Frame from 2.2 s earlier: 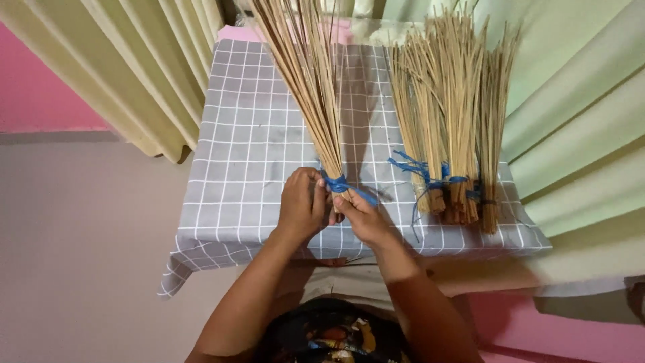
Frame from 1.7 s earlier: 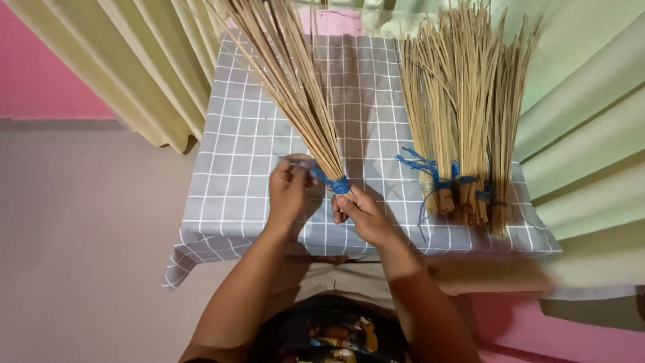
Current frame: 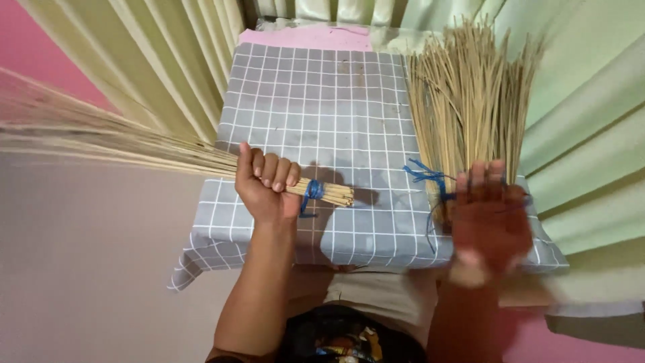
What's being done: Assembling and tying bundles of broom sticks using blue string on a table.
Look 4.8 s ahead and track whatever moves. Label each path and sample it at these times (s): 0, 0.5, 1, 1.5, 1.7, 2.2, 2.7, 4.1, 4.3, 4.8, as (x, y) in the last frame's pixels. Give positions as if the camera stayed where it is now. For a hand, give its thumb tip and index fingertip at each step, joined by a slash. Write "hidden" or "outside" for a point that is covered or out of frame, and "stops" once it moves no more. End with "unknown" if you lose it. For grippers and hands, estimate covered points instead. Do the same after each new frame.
bundle of broom sticks: (186, 157) (197, 156) (193, 171) (177, 176) (204, 176) (218, 175) (156, 256) (174, 212) (181, 211) (191, 207)
blue string: (313, 192) (329, 212) (312, 208) (310, 215) (339, 246) (348, 307) (500, 61) (390, 155) (436, 120) (426, 163)
left hand: (243, 143)/(257, 176) (268, 158)/(278, 194) (239, 162)/(252, 194) (244, 164)/(253, 199) (271, 173)/(277, 211) (287, 208)/(284, 242) (184, 244)/(199, 276) (240, 220)/(239, 251) (247, 219)/(245, 250) (253, 214)/(250, 246)
right hand: (518, 203)/(513, 195) (350, 233)/(346, 224) (485, 222)/(472, 234) (548, 232)/(545, 228) (356, 250)/(346, 226) (323, 291)/(320, 285) (522, 42)/(507, 63) (415, 148)/(410, 145) (466, 98)/(464, 94) (437, 164)/(439, 164)

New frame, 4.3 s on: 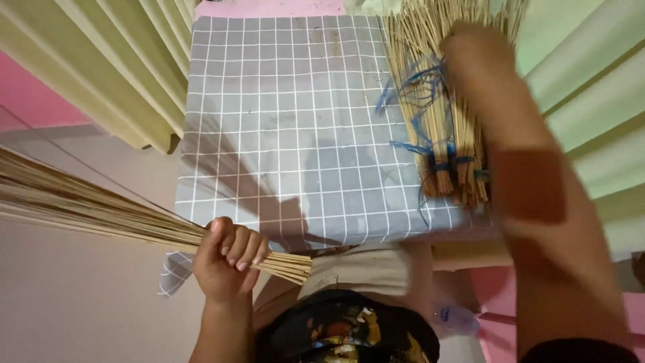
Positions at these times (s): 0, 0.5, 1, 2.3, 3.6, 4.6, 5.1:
bundle of broom sticks: (141, 222) (153, 215) (255, 104) (364, 56) (407, 63) (376, 73) (370, 67)
blue string: (418, 86) (413, 133) stops
left hand: (220, 221)/(222, 253) (227, 213)/(228, 247) (307, 133)/(287, 169) (346, 172)/(343, 149) (243, 189)/(240, 190) (336, 182)/(341, 175) (295, 179)/(301, 174)
right hand: (448, 58)/(447, 54) (422, 135)/(424, 135) (305, 212)/(301, 218) (339, 149)/(337, 164) (360, 145)/(353, 158) (341, 156)/(335, 157) (342, 157)/(338, 159)

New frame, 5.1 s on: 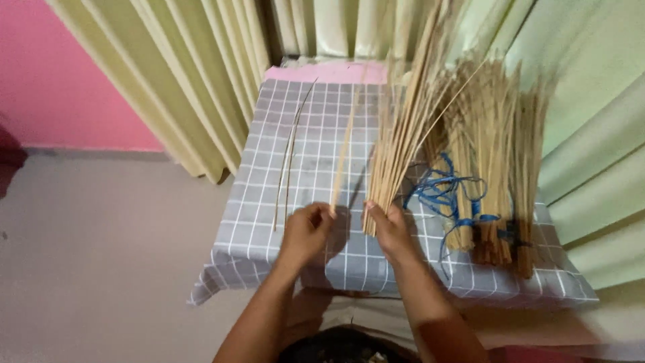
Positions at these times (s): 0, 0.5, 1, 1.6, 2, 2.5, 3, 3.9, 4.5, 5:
bundle of broom sticks: (403, 131) (411, 138) (391, 140) (407, 144) (396, 140) (394, 138) (403, 133) (400, 149) (401, 140) (399, 141)
single broom stick: (345, 146) (291, 160) (286, 177) hidden hidden hidden hidden hidden hidden hidden
left hand: (326, 217)/(333, 214) (280, 233)/(277, 229) (358, 229)/(362, 219) (279, 227)/(278, 222) (353, 229)/(355, 221) (347, 232)/(352, 226) (273, 217)/(271, 218) (299, 214)/(301, 211) (296, 195)/(277, 194) (278, 196)/(278, 187)
right hand: (371, 204)/(367, 206) (374, 200)/(372, 199) (364, 207)/(365, 208) (372, 204)/(370, 205) (359, 209)/(363, 208) (358, 208)/(360, 208) (364, 205)/(363, 199) (361, 209)/(363, 207) stops

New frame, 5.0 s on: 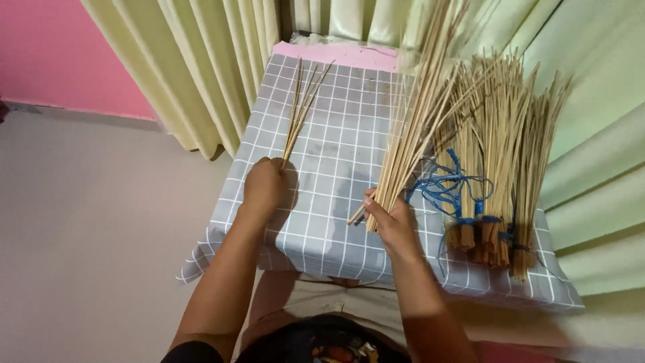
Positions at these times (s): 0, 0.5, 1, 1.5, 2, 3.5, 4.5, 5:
bundle of broom sticks: (413, 131) (401, 131) (416, 129) (402, 127) (417, 126) (400, 110) (400, 123) (401, 133)
left hand: (282, 176)/(282, 167) (350, 209)/(352, 214) (286, 203)/(280, 202) (356, 209)/(358, 216) (289, 193)/(281, 200) (368, 215)/(371, 211) (362, 222)/(358, 211) (351, 222)/(361, 214)
right hand: (365, 198)/(365, 193) (360, 200)/(362, 191) (370, 193)/(370, 186) (364, 196)/(366, 184) (373, 193)/(372, 184) (366, 191)/(367, 203) (360, 198)/(362, 206) (368, 210)/(370, 214)

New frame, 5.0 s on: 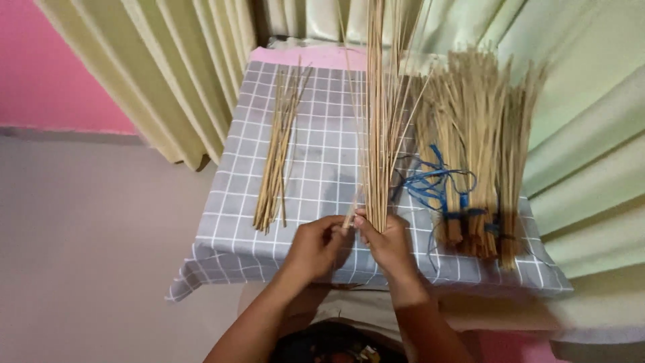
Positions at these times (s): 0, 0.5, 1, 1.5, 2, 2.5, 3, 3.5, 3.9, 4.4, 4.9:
bundle of broom sticks: (382, 136) (406, 142) (404, 140) (406, 145) (400, 138) (406, 136) (401, 144) (402, 144) (408, 137) (399, 138) (399, 147)
left hand: (340, 230)/(349, 220) (263, 211)/(264, 206) (357, 233)/(360, 221) (322, 215)/(328, 203) (256, 216)/(251, 218) (283, 172)/(268, 166) (370, 236)/(365, 231) (251, 191)/(248, 194) (304, 214)/(309, 207) (357, 229)/(361, 223) (248, 201)/(247, 199)
right hand: (356, 216)/(358, 219) (369, 215)/(367, 210) (369, 211)/(364, 206) (370, 214)/(367, 207) (368, 214)/(364, 208) (367, 217)/(365, 206) (366, 214)/(365, 206) (370, 211)/(365, 206) stops

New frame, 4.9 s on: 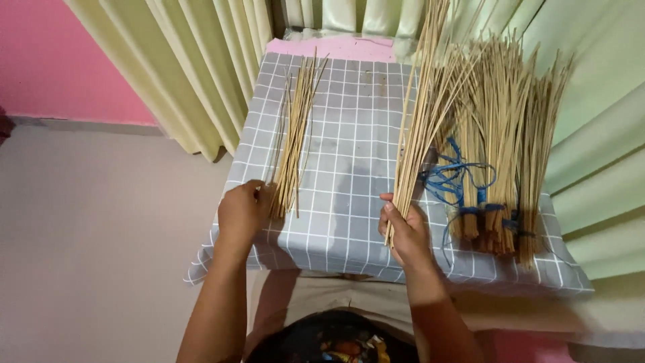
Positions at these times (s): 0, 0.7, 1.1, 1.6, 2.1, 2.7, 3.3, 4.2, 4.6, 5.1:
single broom stick: hidden hidden hidden hidden hidden hidden hidden (323, 128) (278, 124) hidden
left hand: (264, 187)/(264, 185) (379, 223)/(380, 221) (253, 176)/(251, 179) (342, 213)/(341, 206) (359, 212)/(366, 210) (256, 197)/(252, 195) (384, 226)/(385, 222) (291, 185)/(294, 186) (246, 192)/(245, 195) (292, 158)/(264, 155)

